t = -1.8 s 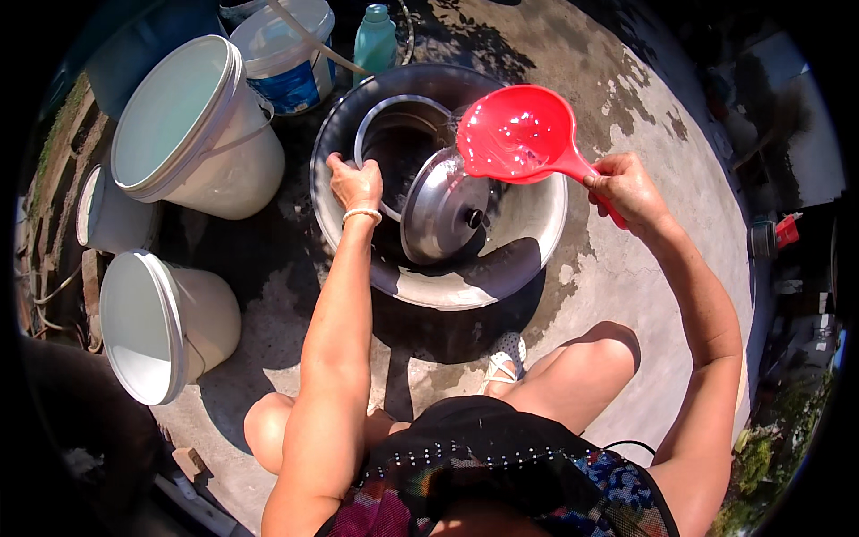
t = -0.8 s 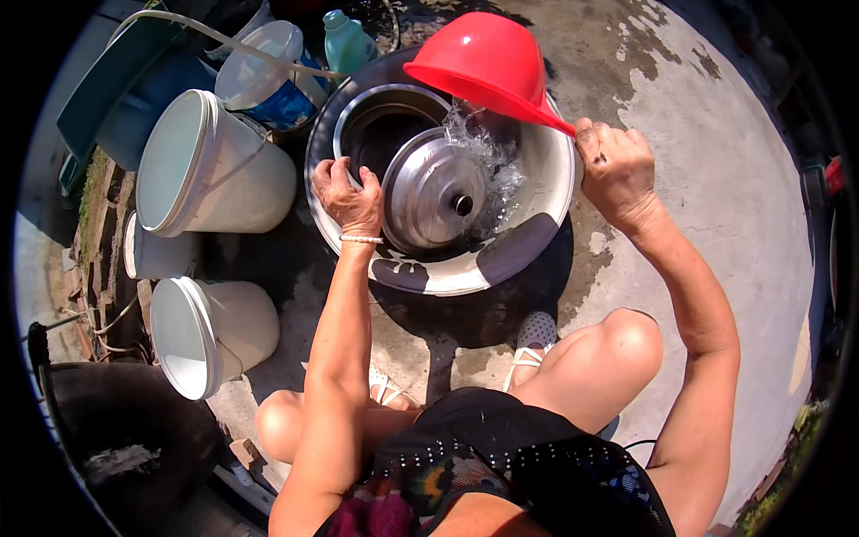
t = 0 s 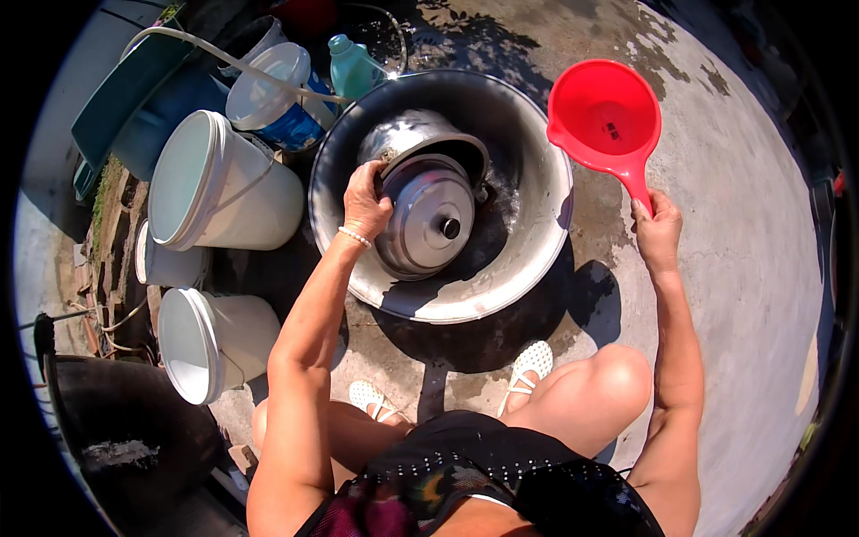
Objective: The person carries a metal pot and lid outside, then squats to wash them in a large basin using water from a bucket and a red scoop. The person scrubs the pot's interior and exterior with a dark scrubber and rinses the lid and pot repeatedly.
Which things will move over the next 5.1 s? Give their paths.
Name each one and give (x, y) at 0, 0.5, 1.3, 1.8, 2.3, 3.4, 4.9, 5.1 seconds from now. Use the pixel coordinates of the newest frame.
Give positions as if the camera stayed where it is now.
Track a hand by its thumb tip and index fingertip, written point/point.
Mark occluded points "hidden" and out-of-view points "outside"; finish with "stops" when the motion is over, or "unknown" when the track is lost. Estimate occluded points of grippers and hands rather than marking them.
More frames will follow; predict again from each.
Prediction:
red plastic scoop: (605, 118) (524, 94) (190, 182) stops
metal pot with brown handles: (419, 150) (408, 161) (409, 140) (422, 140) (453, 103) (652, 258) (637, 240) (637, 240)
metal lid with black knob: (425, 217) (425, 217) (372, 206) (362, 208) (362, 208) (440, 225) (431, 197) (434, 182)
dark steel-wool scrubber: hidden hidden hidden hidden hidden hidden (450, 142) (398, 166)
left hand: (378, 193)/(382, 167) (361, 227)/(360, 195) (377, 170)/(371, 145) (399, 193)/(399, 162) (434, 212)/(446, 195) (399, 217)/(399, 227) (393, 192)/(407, 202) (394, 186)/(407, 200)
right hand: (634, 199)/(635, 195) (566, 158)/(562, 157) (450, 185)/(470, 170) (489, 158)/(495, 154) (547, 113)/(536, 101) (690, 282)/(693, 289) (434, 164)/(438, 145) (406, 179)/(406, 157)

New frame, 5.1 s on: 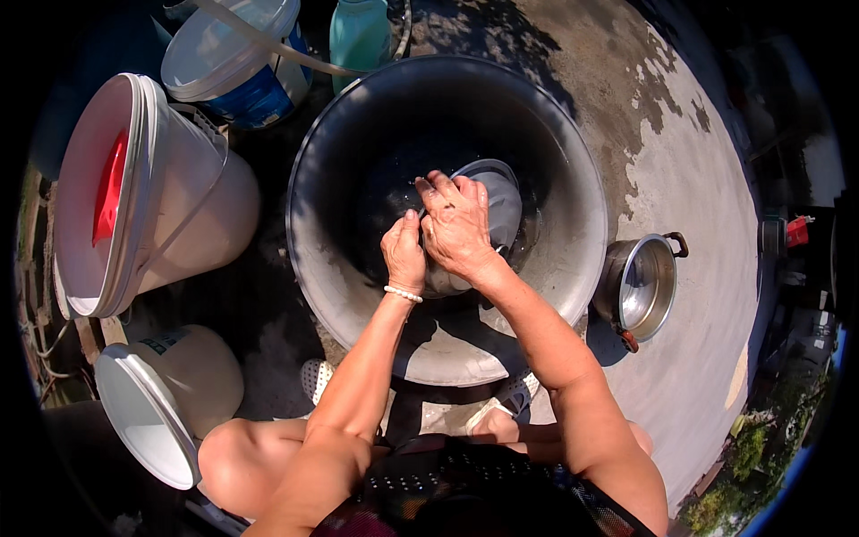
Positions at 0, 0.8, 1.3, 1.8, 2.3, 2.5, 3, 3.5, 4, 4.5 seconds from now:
metal lid with black knob: (476, 222) (448, 234) (439, 237) (434, 233) (470, 239) (462, 238) (444, 247) (415, 221) (425, 174) (473, 135)
dark steel-wool scrubber: (421, 185) hidden hidden (459, 191) hidden hidden hidden (401, 191) hidden hidden
left hand: (412, 211)/(423, 228) (373, 234)/(389, 232) (389, 250)/(387, 235) (398, 242)/(396, 227) (443, 267)/(479, 265) (407, 290)/(441, 249) (382, 233)/(383, 225) (370, 217)/(369, 206) (340, 201)/(354, 195) (365, 169)/(380, 164)
right hand: (433, 207)/(433, 174) (522, 202)/(512, 200) (520, 216)/(522, 210) (447, 221)/(446, 202) (501, 224)/(508, 210) (514, 227)/(509, 221) (516, 223)/(515, 216) (424, 210)/(417, 188) (514, 177)/(495, 175) (588, 150)/(566, 136)

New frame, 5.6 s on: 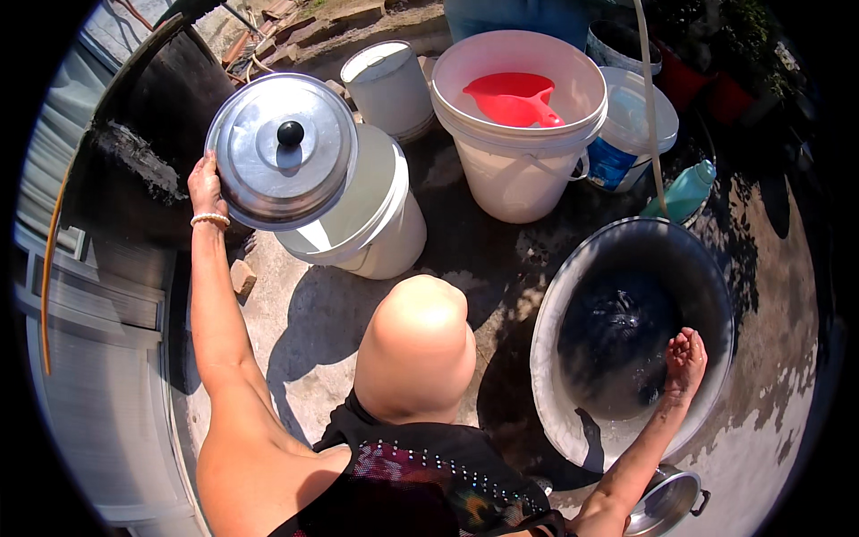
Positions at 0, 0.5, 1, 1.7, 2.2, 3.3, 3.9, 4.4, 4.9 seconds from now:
metal pot with brown handles: (663, 502) (663, 502) (663, 502) (663, 502) (663, 502) (714, 430) (642, 301) (650, 340) (645, 362)
metal lid with black knob: (282, 150) (320, 199) (360, 201) stops
dark wet cloth: hidden hidden hidden (575, 339) (589, 364) (669, 384) hidden hidden hidden
left hand: (211, 146)/(222, 145) (283, 174)/(286, 179) (306, 148)/(295, 127) (616, 271)/(629, 251) (620, 349)/(614, 352) (752, 356)/(765, 325) (657, 271)/(651, 275) (657, 331)/(662, 324) (631, 369)/(641, 366)
right hand: (696, 330)/(687, 329) (690, 330)/(681, 330) (658, 346)/(657, 347) (588, 355)/(592, 343) (623, 412)/(633, 394) (700, 521)/(712, 506) (694, 347)/(705, 337) (680, 363)/(679, 360) (677, 366)/(688, 357)

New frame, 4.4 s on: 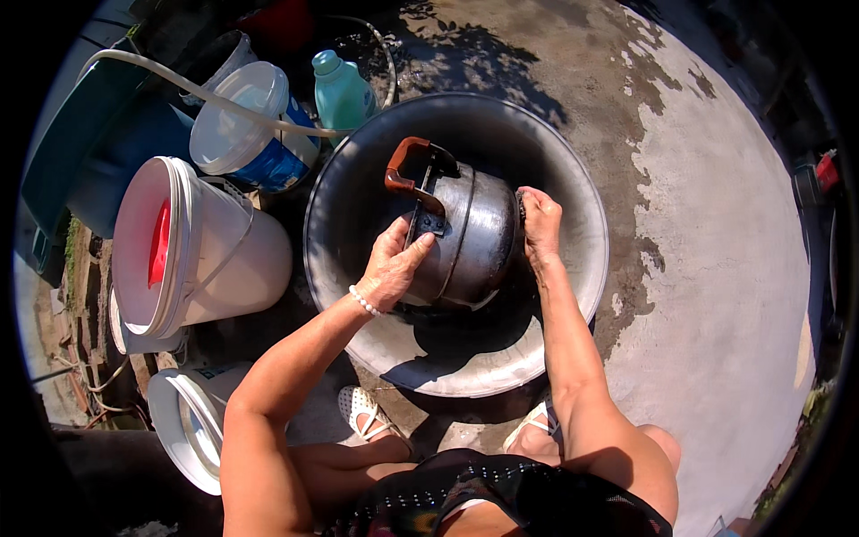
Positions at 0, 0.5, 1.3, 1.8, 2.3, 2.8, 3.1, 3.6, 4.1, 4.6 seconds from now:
metal pot with brown handles: (456, 231) (485, 242) (478, 247) (456, 250) stops
dark steel-wool scrubber: (519, 208) (518, 203) (515, 195) (513, 219) hidden hidden hidden hidden (517, 189) (484, 196)
left hand: (432, 236)/(434, 219) (467, 277)/(472, 263) (439, 284)/(445, 271) (429, 209)/(429, 204) (428, 208)/(427, 216) (430, 209)/(434, 222) (432, 211)/(438, 222) (428, 216)/(433, 226) (409, 220)/(415, 239) (421, 216)/(415, 245)
right hand: (517, 196)/(515, 193) (508, 211)/(509, 190) (513, 200)/(511, 204) (506, 225)/(513, 212) (478, 224)/(479, 211) (461, 229)/(459, 218) (463, 224)/(460, 212) (455, 233)/(449, 224) (512, 203)/(507, 191) (485, 193)/(482, 187)

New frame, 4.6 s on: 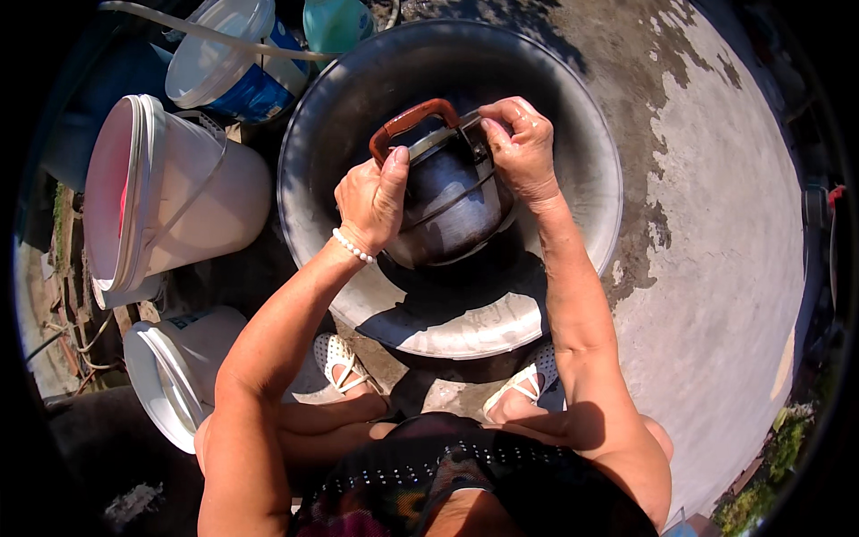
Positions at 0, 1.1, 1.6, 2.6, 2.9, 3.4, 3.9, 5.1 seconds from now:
metal pot with brown handles: (442, 188) (445, 188) (448, 189) (450, 187) (457, 187) (455, 196) (457, 195) (466, 193)
dark steel-wool scrubber: (481, 132) hidden (476, 125) (483, 122) (494, 112) hidden hidden (537, 140)
left hand: (402, 148)/(395, 182) (401, 140)/(398, 158) (394, 142)/(393, 159) (379, 150)/(379, 153) (397, 147)/(390, 160) (465, 136)/(441, 161) (478, 165)/(453, 159) (477, 172)/(486, 141)
right hand: (483, 128)/(479, 120) (477, 119)/(481, 122) (487, 100)/(485, 106) (492, 99)/(488, 108) (507, 90)/(507, 105) (489, 151)/(499, 133) (471, 95)/(479, 96) (547, 121)/(547, 107)

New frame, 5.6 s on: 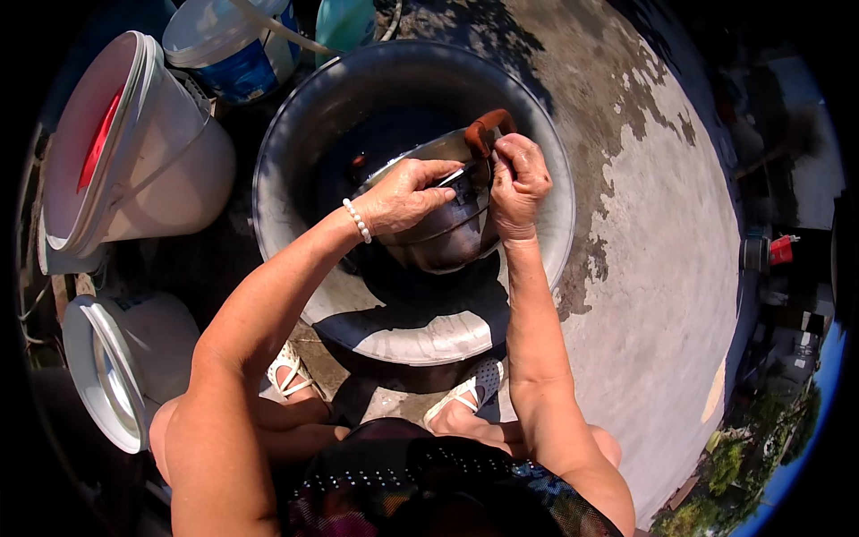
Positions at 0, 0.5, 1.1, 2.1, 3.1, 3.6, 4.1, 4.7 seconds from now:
metal pot with brown handles: (436, 201) (431, 204) (445, 176) (449, 173) (469, 174) (466, 163) (462, 172) (472, 176)
dark steel-wool scrubber: (497, 158) (487, 168) (473, 180) (487, 166) (493, 155) (469, 160) (476, 144) (512, 171)
left hand: (454, 196)/(465, 171) (451, 195)/(463, 171) (466, 204)/(488, 164) (465, 208)/(485, 169) (465, 204)/(466, 162) (483, 211)/(480, 177) (479, 210)/(481, 174) (460, 216)/(471, 192)
right hand: (501, 156)/(499, 145) (495, 160)/(492, 152) (475, 191)/(478, 176) (497, 164)/(500, 158) (489, 165)/(498, 169) (462, 185)/(473, 186) (468, 149)/(478, 152) (511, 180)/(516, 179)

